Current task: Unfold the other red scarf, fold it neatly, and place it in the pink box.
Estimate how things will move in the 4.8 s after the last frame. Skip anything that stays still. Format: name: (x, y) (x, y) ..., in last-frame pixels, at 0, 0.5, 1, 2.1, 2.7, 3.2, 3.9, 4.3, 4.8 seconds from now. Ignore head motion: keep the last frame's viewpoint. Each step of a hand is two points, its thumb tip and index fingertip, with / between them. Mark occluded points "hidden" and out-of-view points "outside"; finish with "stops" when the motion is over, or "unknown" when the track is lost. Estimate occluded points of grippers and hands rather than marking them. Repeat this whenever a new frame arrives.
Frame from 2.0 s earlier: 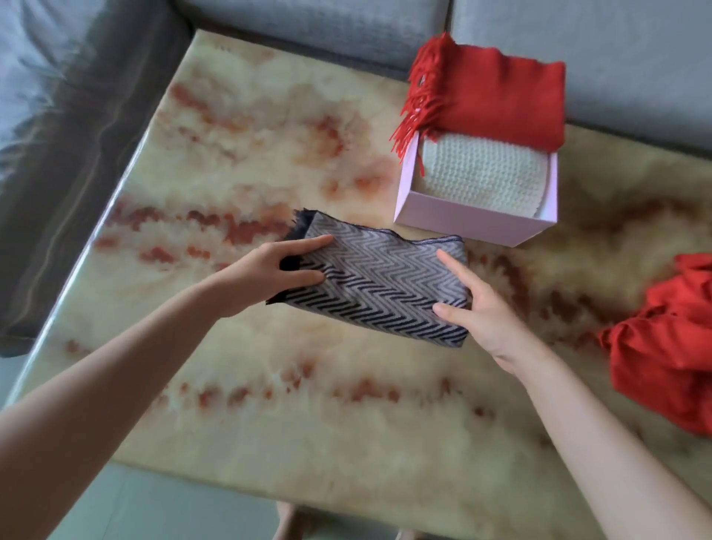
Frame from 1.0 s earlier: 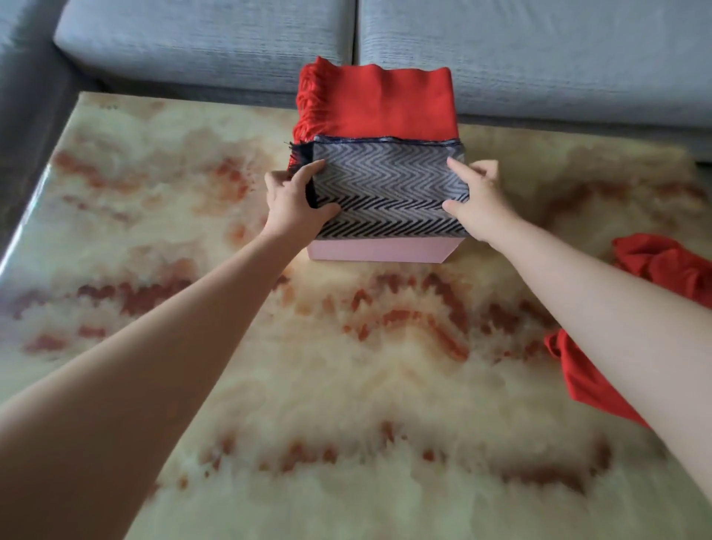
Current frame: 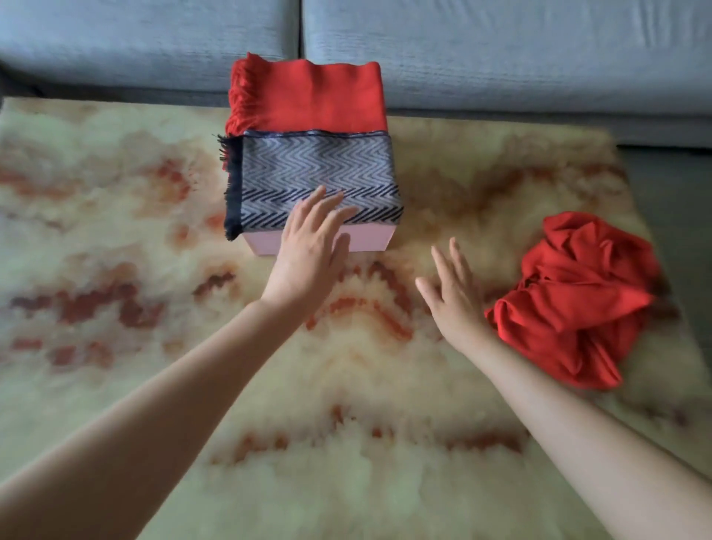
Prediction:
red fringed scarf: (578, 298) (604, 312) (634, 384) (498, 428) outside outside outside outside outside
left hand: (345, 232)/(349, 207) (407, 355)/(405, 330) (457, 381)/(445, 378) (321, 444)/(323, 455) (212, 479)/(214, 499) (222, 522)/(217, 520) (150, 537)/outside outside outside
right hand: (418, 280)/(435, 244) (514, 372)/(519, 352) (463, 468)/(457, 475) (385, 365)/(382, 360) (251, 353)/(237, 342) (214, 360)/(210, 357) (197, 318)/(193, 319) (44, 313)/(40, 312) outside

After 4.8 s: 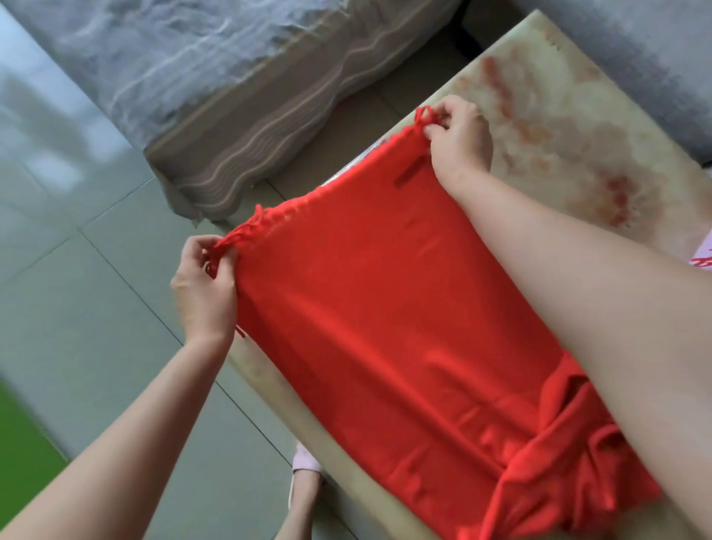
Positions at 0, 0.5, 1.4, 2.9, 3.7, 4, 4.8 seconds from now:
red fringed scarf: (445, 379) (426, 368) (425, 372) (427, 349) (480, 396) (521, 421) (516, 432)
left hand: (231, 247)/(227, 243) (291, 271)/(271, 226) (362, 272)/(339, 222) (510, 448)/(507, 403) outside outside outside/(642, 532)
right hand: (425, 120)/(421, 119) (393, 209)/(406, 161) (365, 206)/(378, 171) (573, 373)/(586, 348) outside (673, 536)/(670, 514) outside

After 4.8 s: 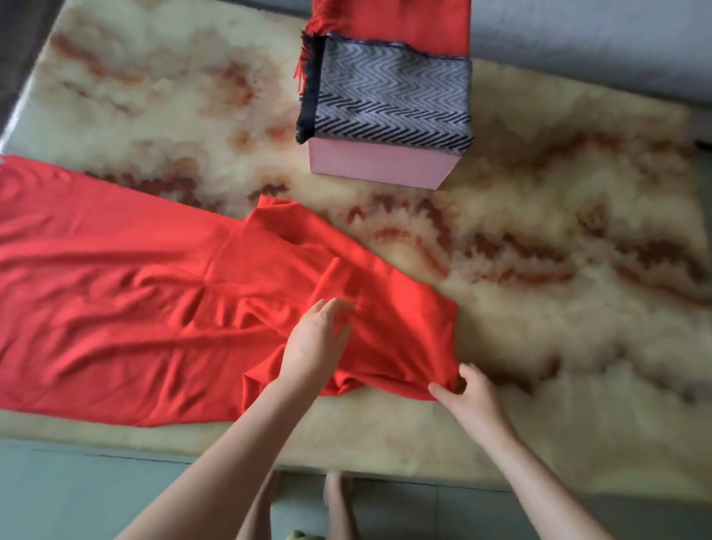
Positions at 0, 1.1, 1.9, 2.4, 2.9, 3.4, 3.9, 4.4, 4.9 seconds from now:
red fringed scarf: (217, 306) (219, 312) (206, 315) (219, 319) (283, 327) (381, 351) (507, 386) (461, 372) (532, 394)
left hand: (350, 325)/(353, 305) (331, 299)/(313, 279) (328, 309)/(343, 286) (329, 290)/(323, 260) (352, 208)/(352, 206) (491, 217)/(496, 212) (665, 296)/(670, 282) (550, 296)/(523, 271) (643, 335)/(653, 359)
right hand: (429, 388)/(444, 387) (364, 374)/(360, 370) (376, 342)/(389, 335) (441, 336)/(443, 342) (455, 363)/(455, 371) (586, 403)/(587, 408) (601, 435)/(612, 432) (586, 364)/(600, 354) (640, 374)/(621, 354)

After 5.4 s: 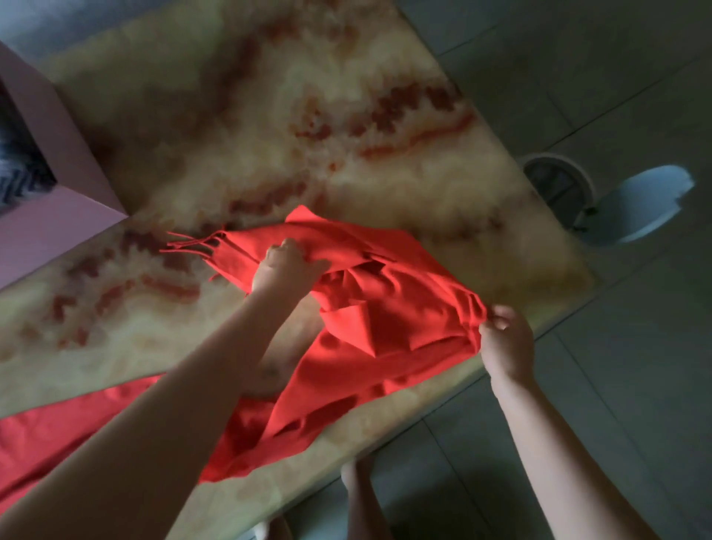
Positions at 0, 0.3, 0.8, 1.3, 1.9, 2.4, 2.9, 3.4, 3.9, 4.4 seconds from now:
red fringed scarf: (323, 373) (333, 364) (338, 358) (419, 271) (400, 305) (408, 301) (399, 289) (393, 270) (384, 256) (344, 228)
left hand: (324, 260)/(298, 250) (347, 270)/(300, 208) (340, 266)/(330, 279) (485, 85)/(486, 86) (397, 261)/(378, 253) (426, 140)/(423, 143) (433, 169)/(414, 166) (442, 212)/(437, 209) (416, 183)/(416, 180) (328, 127)/(318, 122)
right hand: (482, 315)/(479, 325) (414, 282)/(441, 256) (396, 235)/(401, 237) (603, 210)/(583, 210) (467, 298)/(487, 316) (537, 285)/(541, 287) (476, 294)/(502, 307) (525, 233)/(529, 243) (468, 249)/(459, 229) (466, 233)/(487, 223)

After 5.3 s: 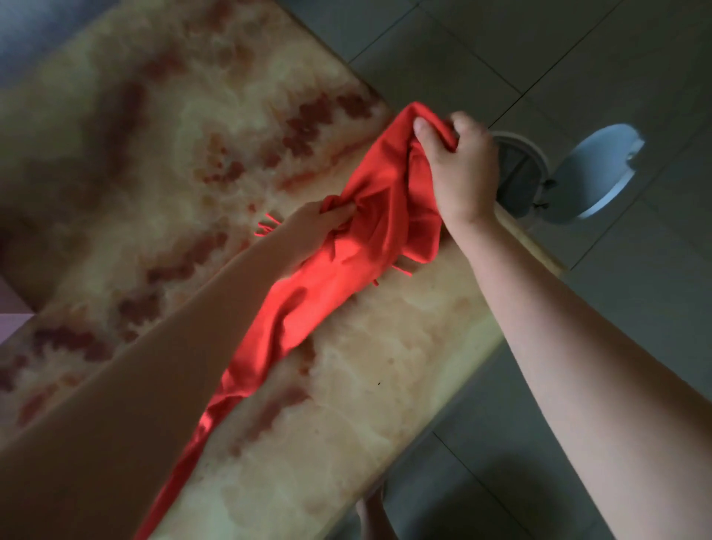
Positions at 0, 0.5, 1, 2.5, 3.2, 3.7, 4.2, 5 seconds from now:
red fringed scarf: (306, 295) (304, 306) (302, 308) (323, 286) (326, 284) (322, 277) (337, 276) (312, 357)
left hand: (353, 214)/(357, 223) (296, 198)/(287, 197) (297, 186)/(288, 184) (334, 169)/(336, 150) (325, 167)/(333, 143) (330, 181)/(325, 155) (329, 160)/(324, 134) (312, 154)/(315, 142)
right hand: (425, 110)/(432, 138) (407, 258)/(459, 246) (442, 239)/(445, 243) (410, 276)/(419, 265) (409, 263)/(419, 256) (422, 235)/(430, 236) (603, 185)/(623, 162) (510, 264)/(522, 259)

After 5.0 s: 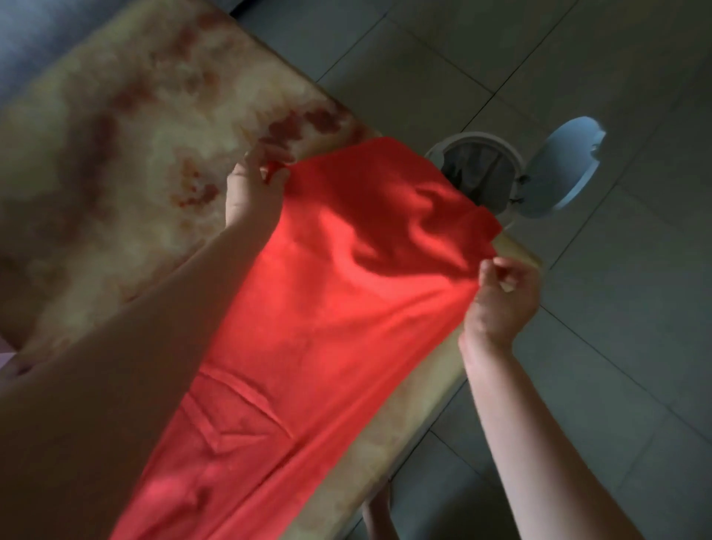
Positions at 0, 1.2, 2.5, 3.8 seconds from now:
red fringed scarf: (295, 373) (263, 410) outside (126, 523)
left hand: (281, 171)/(285, 160) (280, 365)/(279, 316) (54, 468)/(53, 476) outside
right hand: (485, 263)/(495, 257) (325, 375)/(336, 326) (145, 400)/(127, 399) (134, 326)/(120, 317)

